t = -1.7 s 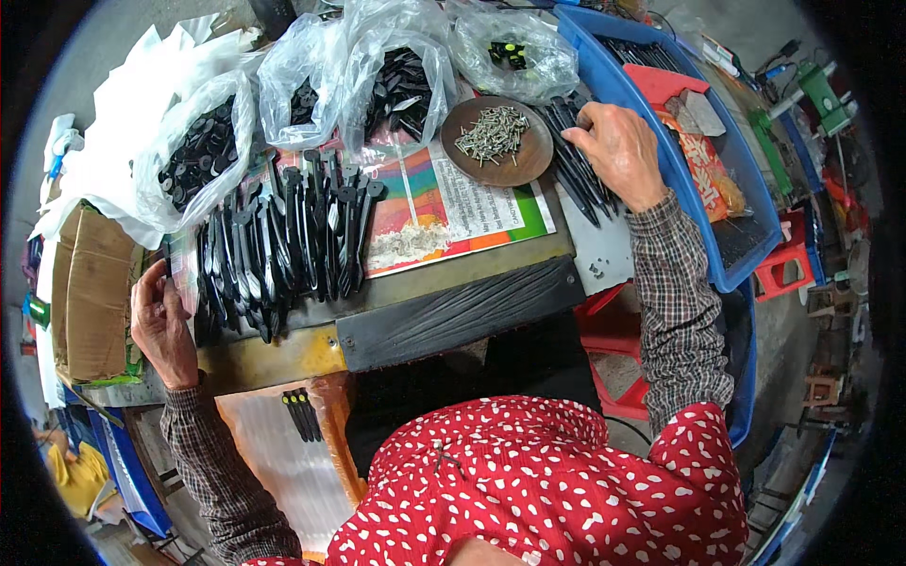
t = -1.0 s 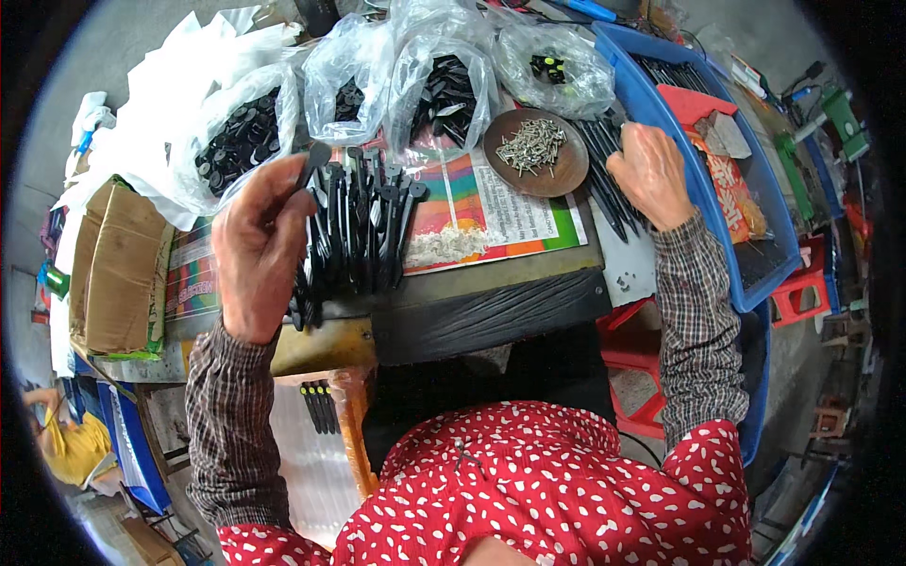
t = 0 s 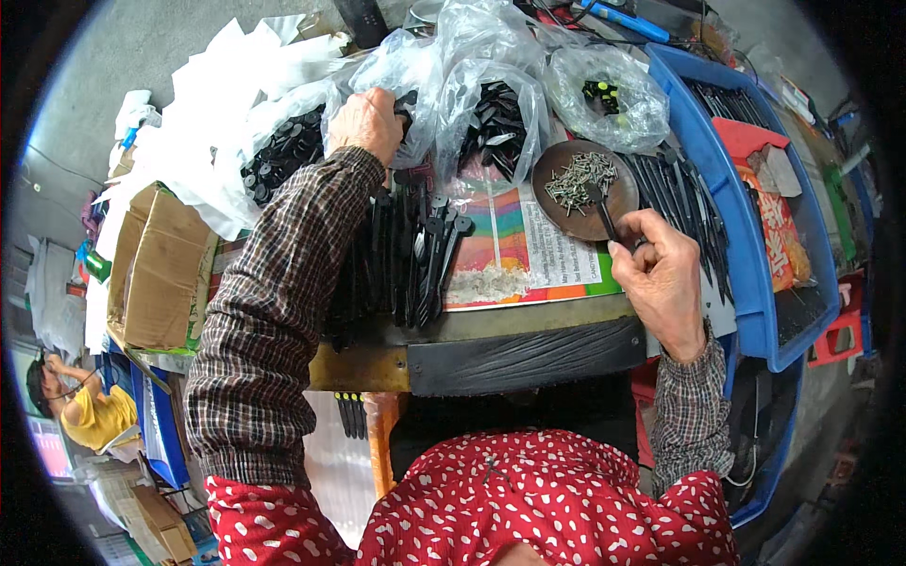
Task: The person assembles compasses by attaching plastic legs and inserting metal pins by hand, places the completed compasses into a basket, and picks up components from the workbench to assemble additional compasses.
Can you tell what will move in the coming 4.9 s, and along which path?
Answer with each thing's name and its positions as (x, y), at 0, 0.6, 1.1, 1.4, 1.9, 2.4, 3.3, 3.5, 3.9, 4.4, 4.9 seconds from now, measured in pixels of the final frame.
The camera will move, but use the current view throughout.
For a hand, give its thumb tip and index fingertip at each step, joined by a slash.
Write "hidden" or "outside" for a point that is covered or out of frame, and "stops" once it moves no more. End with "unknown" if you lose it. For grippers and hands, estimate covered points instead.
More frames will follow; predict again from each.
black plastic compass leg: (381, 111) (397, 106) (391, 103) (393, 107) (372, 98) (475, 313) (436, 378) (437, 376) (451, 374) (458, 370) (452, 376)
black plastic compass leg: (607, 221) (595, 241) (584, 254) (581, 263) (576, 262) (575, 301) (513, 395) (505, 394) (503, 393) (505, 396) (501, 403)
left hand: (399, 119)/(387, 110) (397, 120)/(390, 105) (395, 114)/(388, 108) (398, 123)/(391, 114) (386, 111)/(376, 108) (488, 325)/(483, 315) (465, 389)/(466, 381) (464, 386)/(464, 375) (475, 381)/(473, 367) stops
right hand: (617, 250)/(622, 233) (606, 275)/(609, 256) (591, 289)/(590, 255) (587, 298)/(587, 265) (581, 297)/(580, 272) (539, 333)/(535, 315) (499, 416)/(501, 387) (494, 421)/(497, 390) (496, 419)/(495, 389) (496, 419)/(498, 393) (498, 420)/(495, 406)

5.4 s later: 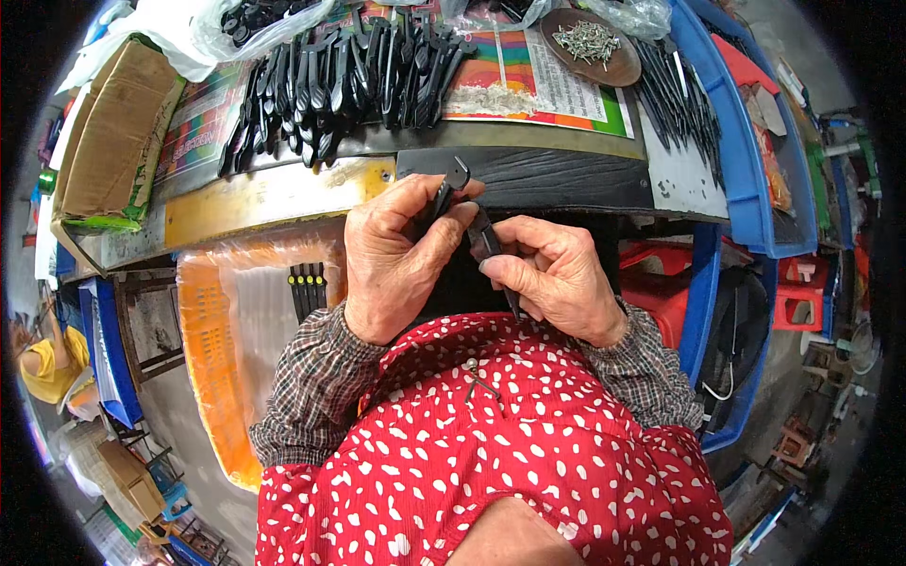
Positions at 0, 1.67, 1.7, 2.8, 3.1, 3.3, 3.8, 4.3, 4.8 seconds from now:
black plastic compass leg: (440, 200) (471, 255) (470, 255) (482, 261) (496, 239) (500, 234) (497, 222) (476, 190) (479, 192)
black plastic compass leg: (494, 248) (494, 257) (494, 257) (489, 279) hidden hidden hidden hidden hidden
small black plastic hinge insert: (477, 212) (480, 204) (479, 204) (503, 215) (515, 211) (518, 209) (512, 186) (506, 162) (508, 170)
left hand: (463, 216)/(467, 193) (471, 258)/(477, 244) (473, 257)/(480, 243) (489, 258)/(484, 253) (500, 257)/(503, 249) (500, 249)/(507, 241) (502, 229)/(509, 222) (482, 198)/(485, 196) (483, 198)/(483, 200)
right hand: (490, 268)/(482, 255) (488, 273)/(483, 216) (488, 273)/(484, 216) (501, 232)/(504, 224) (511, 233)/(517, 227) (515, 227)/(519, 225) (513, 206)/(520, 204) (601, 62)/(600, 61) (610, 5)/outside

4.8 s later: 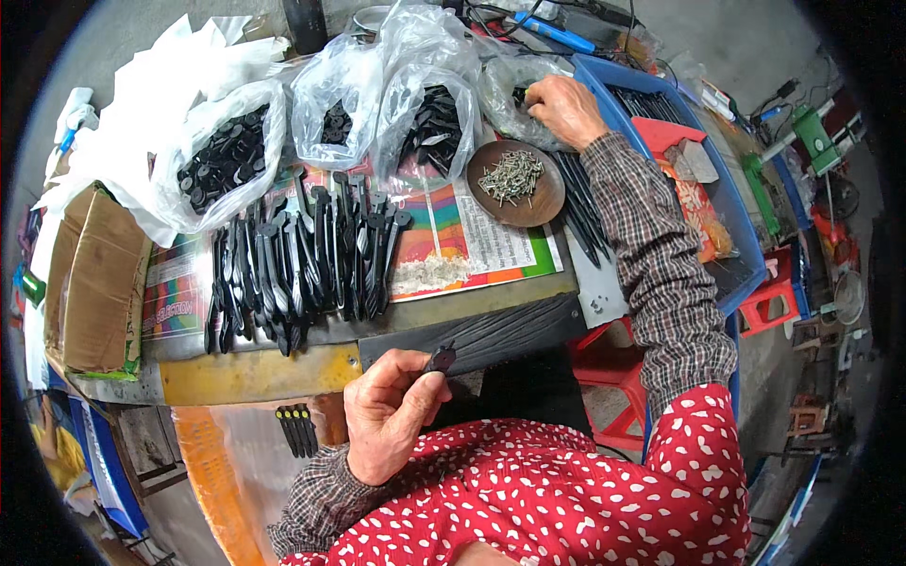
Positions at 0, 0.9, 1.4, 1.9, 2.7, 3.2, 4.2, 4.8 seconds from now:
black plastic compass leg: (430, 369) (432, 370) (431, 372) (434, 383) (409, 378) (414, 382) (426, 382) (433, 380)
black plastic compass leg: hidden hidden hidden hidden (427, 392) (433, 397) hidden (449, 391)
small black plastic hinge insert: (452, 345) (451, 345) (449, 348) (450, 360) (424, 353) (427, 359) (440, 359) (446, 356)
small black cap with yellow dot: hidden (532, 93) (510, 266) (513, 304) (563, 179) hidden hidden hidden
left hand: (434, 376)/(435, 373) (434, 377)/(436, 373) (432, 381)/(435, 376) (438, 392)/(444, 383) (416, 387)/(420, 380) (417, 391)/(420, 384) (430, 390)/(432, 383) (434, 388)/(441, 382)
right hand: (532, 111)/(532, 103) (529, 89)/(533, 87) (510, 271)/(497, 252) (513, 311)/(512, 295) (569, 180)/(570, 174) (559, 109)/(562, 96) (525, 230)/(531, 199) (518, 252)/(523, 240)

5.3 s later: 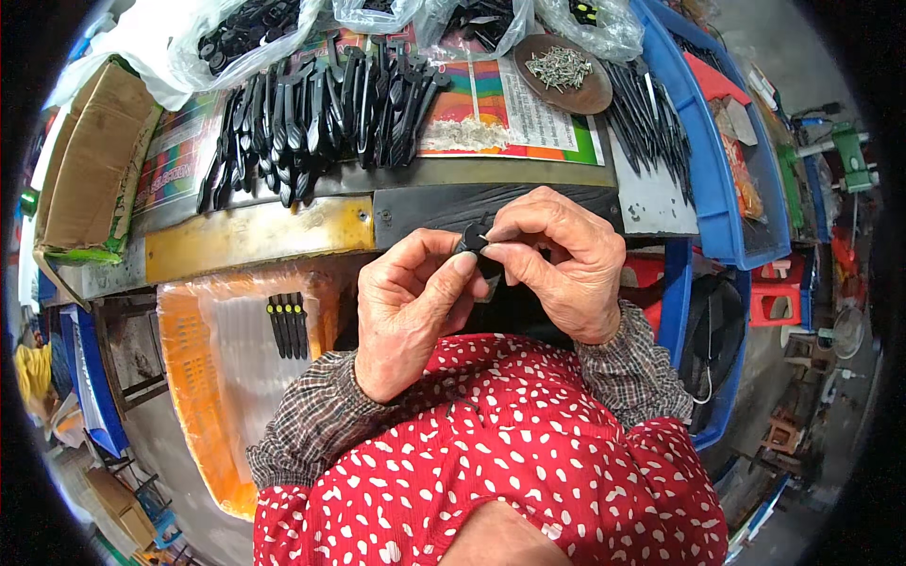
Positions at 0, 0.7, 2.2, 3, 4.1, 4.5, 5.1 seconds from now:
black plastic compass leg: (463, 249) (457, 255) (433, 239) (366, 257) (353, 263) (349, 264) (440, 267)
small black plastic hinge insert: (481, 222) (481, 220) (458, 206) (387, 223) (374, 229) (368, 230) (461, 236)
round black compass head with stem: hidden hidden hidden hidden (272, 38) (296, 50) (482, 210)
left hand: (465, 258)/(472, 250) (463, 266)/(462, 250) (438, 251)/(437, 236) (367, 268)/(371, 254) (356, 274)/(360, 258) (352, 273)/(359, 257) (440, 275)/(453, 269)
right hand: (493, 254)/(497, 236) (477, 253)/(488, 239) (579, 130)/(587, 123) (337, 13)/(338, 8) (277, 34)/(276, 23) (310, 41)/(303, 33) (496, 195)/(482, 187)

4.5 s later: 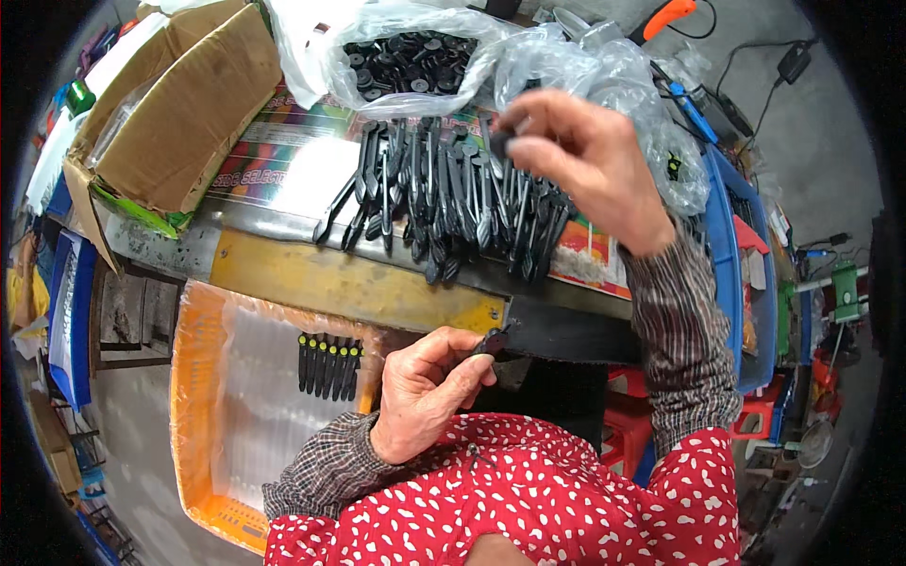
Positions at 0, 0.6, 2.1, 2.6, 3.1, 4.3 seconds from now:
black plastic compass leg: (478, 352) (550, 372) (562, 396) (554, 398) (567, 405) (570, 374)
small black plastic hinge insert: (504, 330) (571, 352) hidden hidden hidden hidden
round black compass head with stem: (503, 141) (597, 340) (596, 389) (590, 390) (582, 397) (582, 368)
left hand: (482, 362)/(488, 349) (551, 379)/(555, 375) (561, 402)/(572, 390) (562, 402)/(568, 390) (570, 410)/(570, 409) (574, 383)/(576, 379)
right hand: (523, 145)/(512, 127) (612, 333)/(599, 322) (609, 394)/(603, 377) (603, 391)/(598, 375) (591, 380)/(582, 382) (659, 300)/(664, 289)

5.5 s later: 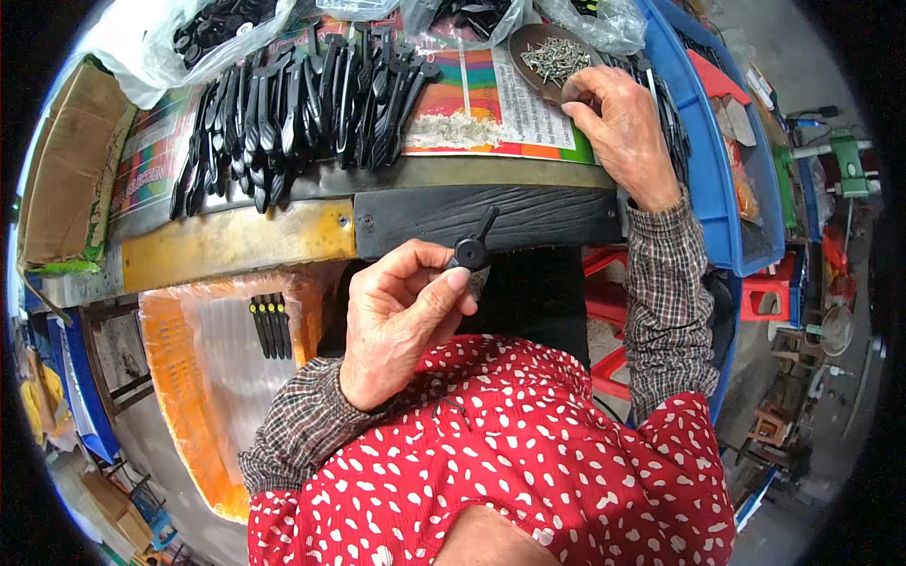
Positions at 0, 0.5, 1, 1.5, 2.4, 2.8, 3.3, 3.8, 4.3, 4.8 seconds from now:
black plastic compass leg: (453, 266) (454, 266) (458, 270) (457, 275) (447, 277) (448, 272) (459, 277) (462, 284) (461, 284) (478, 295)
black plastic compass leg: hidden hidden hidden hidden (473, 284) (477, 288) (482, 294) (487, 299) (486, 301) hidden
round black compass head with stem: (470, 253) (469, 253) (474, 255) (476, 258) (463, 250) (463, 246) (475, 249) (481, 257) (479, 259) (496, 281)
small metal pin: (559, 103) (542, 188) (517, 233) (481, 267) (467, 255) hidden hidden hidden hidden (496, 282)
left hand: (458, 275)/(465, 270) (460, 278)/(461, 273) (464, 280)/(464, 277) (466, 284)/(472, 278) (460, 281)/(456, 263) (457, 279)/(451, 261) (472, 286)/(475, 275) (474, 292)/(477, 281) (471, 292)/(475, 285) (478, 303)/(484, 298)
right hand: (574, 104)/(577, 98) (559, 190)/(557, 176) (532, 235)/(535, 223) (489, 278)/(501, 262) (475, 268)/(491, 255) (468, 262)/(487, 253) (469, 259)/(477, 258) (479, 265)/(480, 261) (481, 266)/(479, 257) (496, 259)/(487, 251)

